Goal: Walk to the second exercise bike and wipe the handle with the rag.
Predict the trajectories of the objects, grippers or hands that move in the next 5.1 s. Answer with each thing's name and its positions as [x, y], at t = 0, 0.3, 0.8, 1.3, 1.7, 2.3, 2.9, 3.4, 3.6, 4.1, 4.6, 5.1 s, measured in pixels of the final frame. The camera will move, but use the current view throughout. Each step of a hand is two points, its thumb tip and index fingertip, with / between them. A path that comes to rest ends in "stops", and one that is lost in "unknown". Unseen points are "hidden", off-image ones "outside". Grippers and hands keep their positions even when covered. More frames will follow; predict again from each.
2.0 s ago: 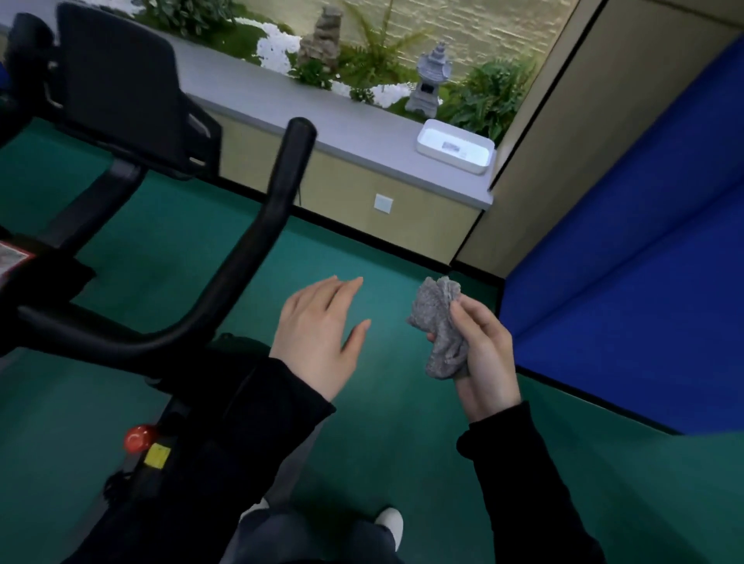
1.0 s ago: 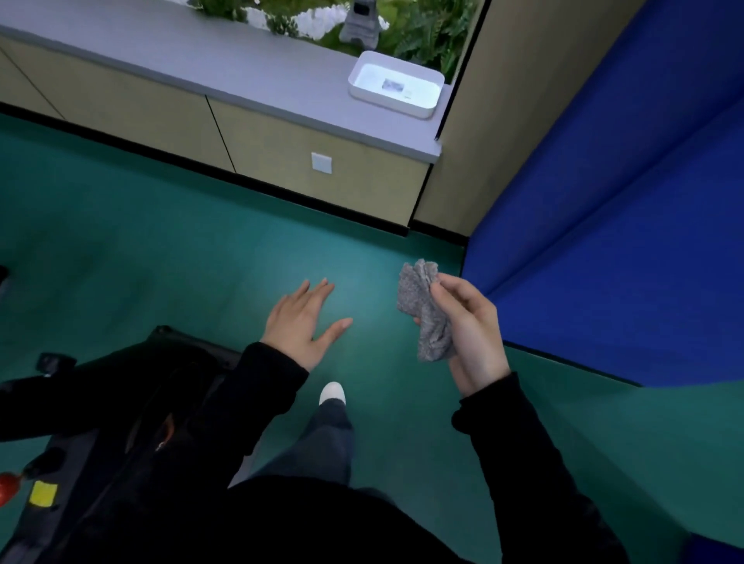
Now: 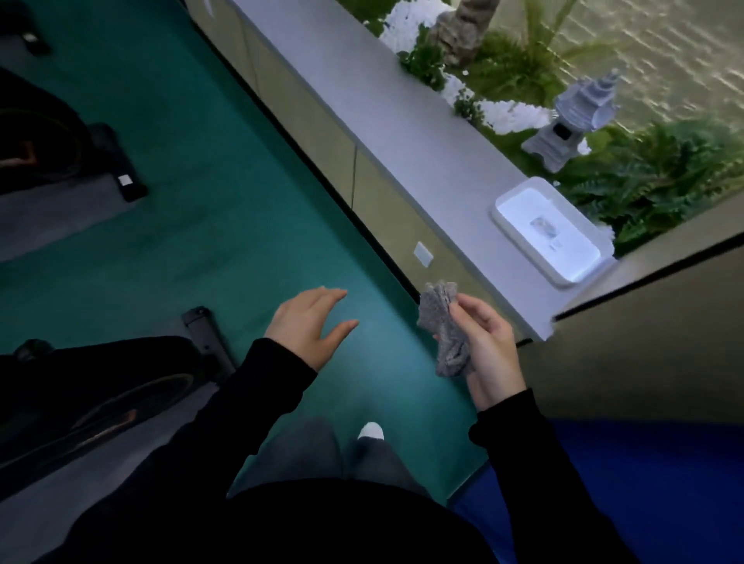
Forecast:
gray rag: [445, 327] [402, 247] [320, 106] [255, 28] outside outside outside outside outside outside outside outside
left hand: [352, 321]/[340, 292] [321, 269]/[304, 252] [266, 145]/[251, 138] [220, 81]/[199, 81] [178, 54]/[153, 60] [18, 44]/outside outside outside outside outside outside outside
right hand: [449, 306]/[447, 296] [400, 229]/[397, 221] [315, 91]/[311, 81] [243, 16]/[237, 9] outside outside outside outside outside outside outside outside

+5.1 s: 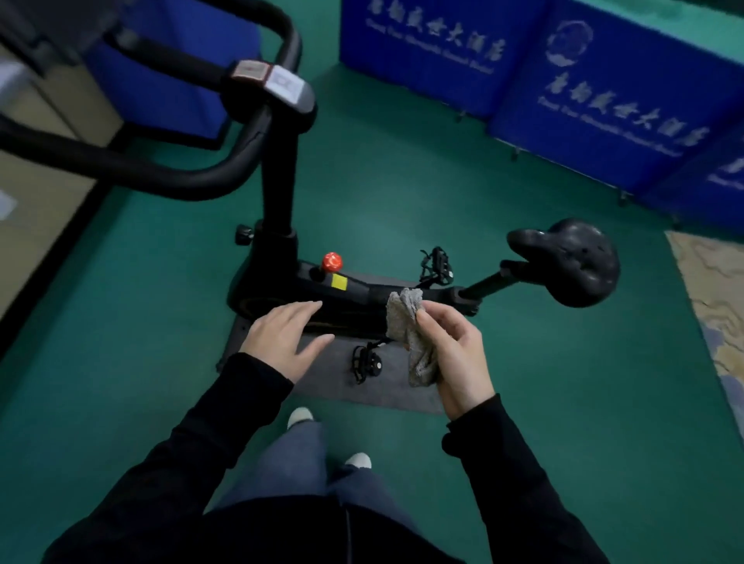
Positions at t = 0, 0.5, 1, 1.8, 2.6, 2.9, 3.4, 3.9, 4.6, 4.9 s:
gray rag: [413, 335] [341, 273] [292, 259] [115, 216] outside outside outside outside outside outside
left hand: [328, 333]/[316, 299] [261, 301]/[239, 276] [218, 290]/[190, 282] [106, 295]/[52, 296] outside outside outside outside [14, 159]/outside [26, 160]/[5, 154]
right hand: [415, 315]/[411, 306] [339, 252]/[332, 249] [284, 240]/[277, 239] [89, 191]/[71, 194] outside outside outside outside outside outside

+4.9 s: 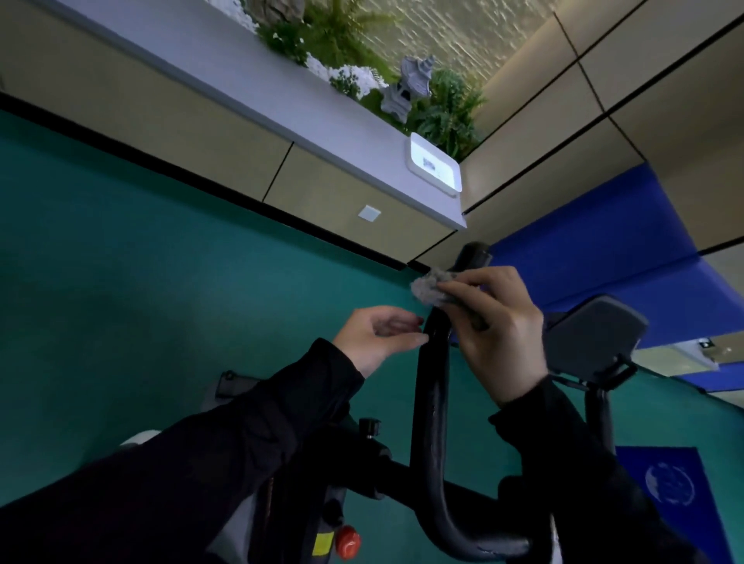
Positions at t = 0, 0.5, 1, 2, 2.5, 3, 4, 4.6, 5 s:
gray rag: [439, 291] [428, 298] [498, 260] [455, 366] [446, 358] [449, 376] [450, 408] [448, 454] [416, 395]
left hand: [422, 339]/[424, 323] [409, 343]/[411, 327] [448, 288]/[455, 260] [476, 281]/[486, 274] [479, 296]/[467, 293] [480, 293]/[467, 295] [481, 289]/[466, 294] [482, 288]/[470, 291] [488, 289]/[472, 291]
right hand: [451, 291]/[452, 281] [434, 300]/[439, 295] [507, 247]/[499, 245] [459, 351]/[448, 348] [439, 357]/[443, 348] [443, 377]/[446, 364] [446, 367]/[434, 370] [439, 451]/[457, 457] [431, 389]/[434, 406]

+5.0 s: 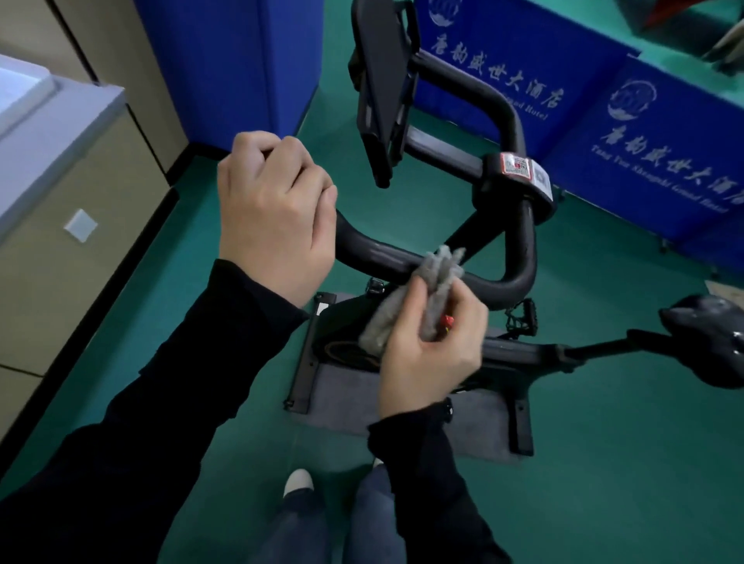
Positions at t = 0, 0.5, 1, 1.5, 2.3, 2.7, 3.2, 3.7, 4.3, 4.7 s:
gray rag: [423, 297] [408, 280] [399, 285] [354, 312] [446, 337] [479, 336] [525, 323] [530, 315] [544, 260] [500, 248]
left hand: [322, 175]/[313, 192] [317, 172]/[310, 191] [314, 173]/[311, 191] [321, 176]/[314, 188] [326, 178]/[312, 187] [438, 262]/[429, 252] stops
right hand: [421, 280]/[436, 279] [397, 275]/[413, 268] [392, 281]/[409, 277] [371, 290]/[361, 278] [448, 317]/[449, 309] [478, 313]/[486, 312] [520, 307]/[530, 303] [517, 298]/[530, 292] [519, 264]/[531, 255] [484, 262]/[485, 244]

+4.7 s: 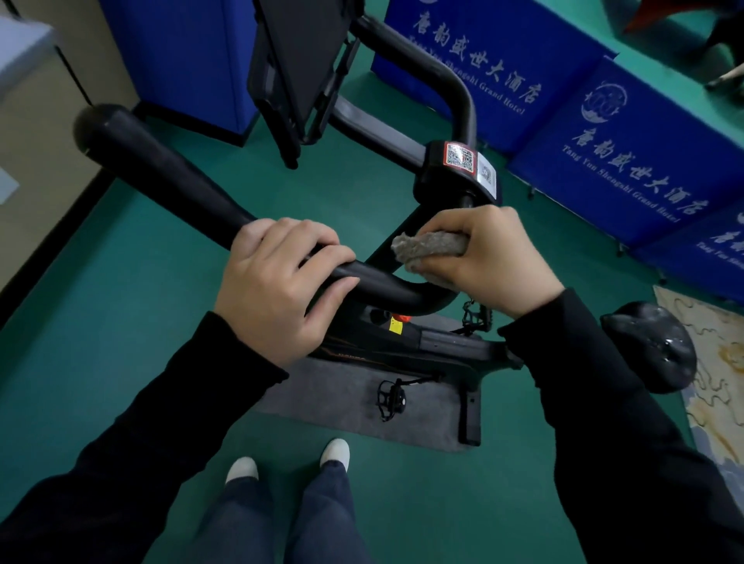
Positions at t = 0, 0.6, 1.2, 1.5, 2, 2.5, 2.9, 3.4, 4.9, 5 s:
gray rag: [428, 248] [398, 252] [434, 261] [453, 255] [474, 272] [478, 281] [480, 279] [480, 264] [460, 270] [468, 274]
left hand: [352, 260]/[342, 248] [352, 262]/[340, 253] [354, 262]/[343, 253] [357, 261]/[344, 254] [413, 280]/[387, 260] [434, 294]/[415, 280] stops
right hand: [409, 262]/[413, 243] [384, 268]/[376, 260] [426, 276]/[415, 265] [456, 259]/[452, 252] [480, 288]/[489, 276] [478, 291]/[496, 275] [476, 286]/[500, 279] [480, 272]/[489, 256] [428, 285]/[459, 268] [443, 285]/[476, 272]

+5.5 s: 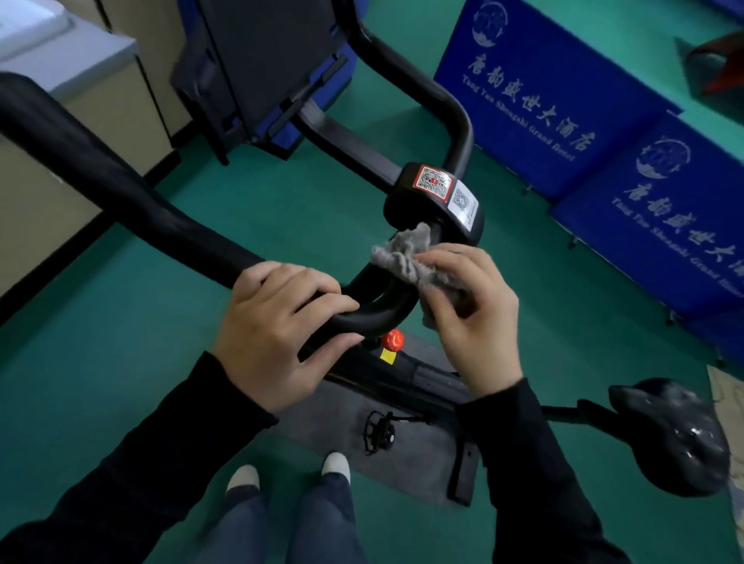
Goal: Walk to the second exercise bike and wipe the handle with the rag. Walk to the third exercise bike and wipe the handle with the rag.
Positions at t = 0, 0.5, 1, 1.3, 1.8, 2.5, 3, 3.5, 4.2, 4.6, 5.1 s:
gray rag: [418, 265] [390, 255] [381, 260] [388, 268] [388, 241] [449, 262] [457, 272] [427, 296] outside hidden hidden
left hand: [361, 317]/[347, 300] [368, 318]/[351, 303] [367, 323]/[352, 307] [371, 320]/[353, 304] [365, 322]/[350, 305] [362, 323]/[346, 305] [372, 334]/[345, 305] [350, 385]/[312, 362] outside outside unknown
right hand: [427, 281]/[420, 259] [420, 255]/[396, 237] [391, 237]/[362, 234] [374, 270]/[358, 264] [408, 221]/[387, 220] [454, 271]/[463, 258] [461, 273]/[478, 262] [434, 294]/[440, 277] outside unknown

